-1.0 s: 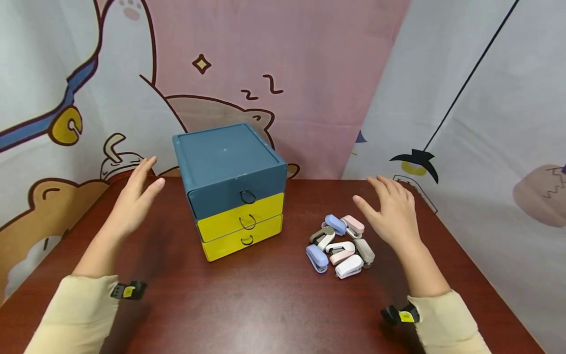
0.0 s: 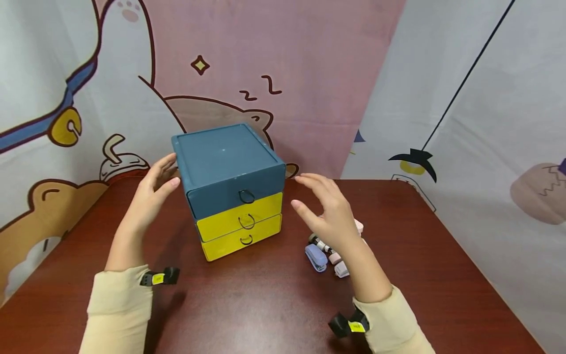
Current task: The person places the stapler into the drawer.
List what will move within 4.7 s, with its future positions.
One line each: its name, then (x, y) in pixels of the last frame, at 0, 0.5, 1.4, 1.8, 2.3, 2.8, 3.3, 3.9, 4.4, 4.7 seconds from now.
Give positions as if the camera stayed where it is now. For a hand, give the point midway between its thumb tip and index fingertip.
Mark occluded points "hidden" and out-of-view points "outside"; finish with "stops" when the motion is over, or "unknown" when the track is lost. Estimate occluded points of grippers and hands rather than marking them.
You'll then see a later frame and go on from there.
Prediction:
dark blue drawer: (239, 193) (239, 193) (240, 194) (243, 199) (249, 207) (252, 214) stops
right hand: (301, 192) (272, 199) (255, 207) (263, 222) (274, 240) (281, 255) (283, 254) (332, 220) (350, 206) (354, 207)

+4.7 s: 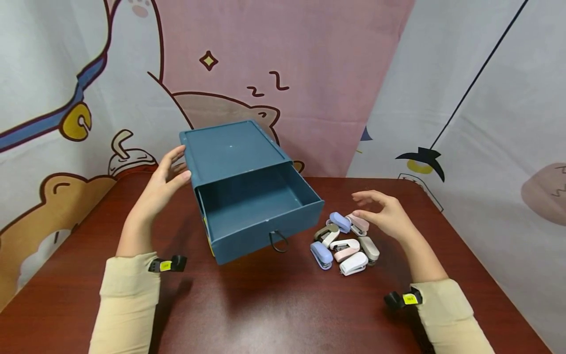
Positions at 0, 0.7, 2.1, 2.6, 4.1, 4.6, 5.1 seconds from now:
pink and white mini stapler: (358, 224) (358, 223) (359, 217) (358, 204) (294, 176) (281, 185) (278, 199)
right hand: (361, 205) (364, 216) (369, 213) (367, 199) (303, 170) (288, 182) (284, 192)

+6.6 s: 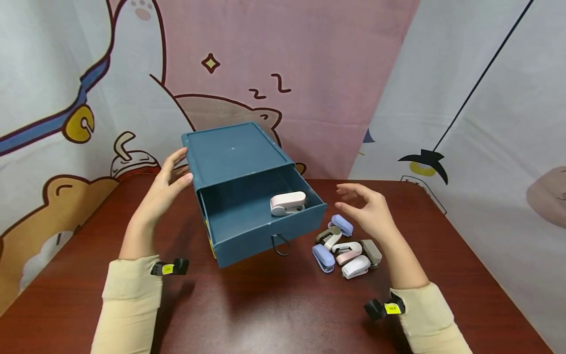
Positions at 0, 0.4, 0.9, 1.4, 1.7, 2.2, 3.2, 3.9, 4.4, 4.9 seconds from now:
light blue mini stapler: (341, 225) (341, 225) (341, 225) (341, 225) (343, 220) (342, 206) (336, 176) (301, 183) (292, 196) (300, 208)
right hand: (342, 195) (347, 207) (347, 219) (348, 222) (349, 216) (351, 202) (350, 173) (314, 178) (301, 192) (299, 197)

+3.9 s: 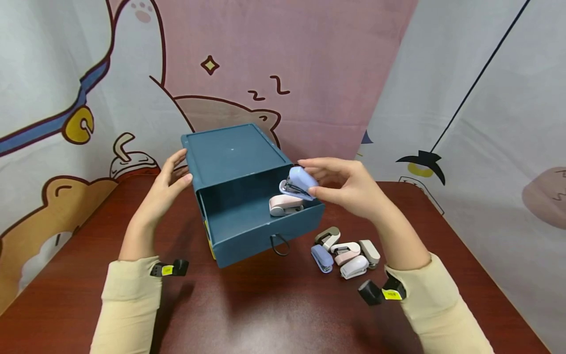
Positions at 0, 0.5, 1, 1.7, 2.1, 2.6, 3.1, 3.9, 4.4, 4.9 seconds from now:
light blue mini stapler: (300, 184) (291, 197) (299, 208) stops
cream and olive mini stapler: (370, 253) (370, 253) (370, 253) (370, 253) (370, 253) (370, 253) (370, 253) (370, 253) (370, 248) (371, 235)
right hand: (312, 178) (299, 192) (298, 198) (325, 192) (343, 202) (358, 223) (371, 239) (374, 251) (374, 245) (377, 231)

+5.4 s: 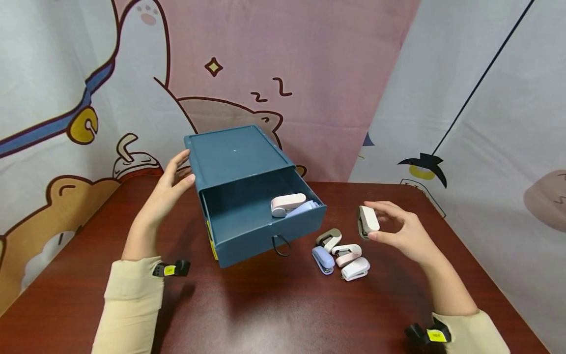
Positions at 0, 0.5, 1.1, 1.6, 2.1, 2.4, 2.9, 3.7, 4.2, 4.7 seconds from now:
cream and olive mini stapler: (368, 222) (356, 205) (327, 188) (293, 178) (263, 190) (254, 197) (257, 213) stops
right hand: (374, 219) (364, 203) (333, 184) (298, 177) (269, 189) (259, 197) (258, 204) (287, 199) (306, 226) (292, 255)

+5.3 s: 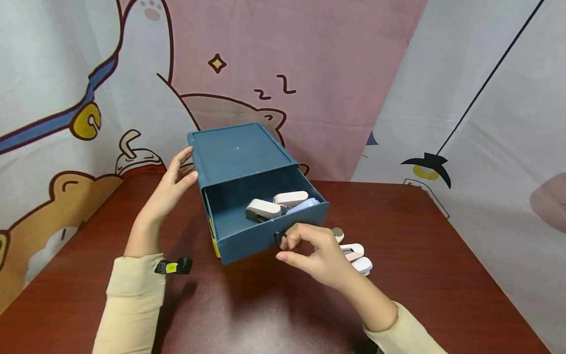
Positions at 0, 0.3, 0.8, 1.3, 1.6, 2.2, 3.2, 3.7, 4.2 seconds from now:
dark blue drawer: (265, 213) (261, 206) (255, 197) (251, 190) stops
yellow drawer: hidden (251, 216) (251, 216) (251, 216) (251, 216) (251, 216) (257, 225) (262, 232) (265, 239)
right hand: (290, 255) (282, 239) (270, 215) (264, 203) (264, 202) (266, 224) (272, 245) (281, 262) (286, 277)

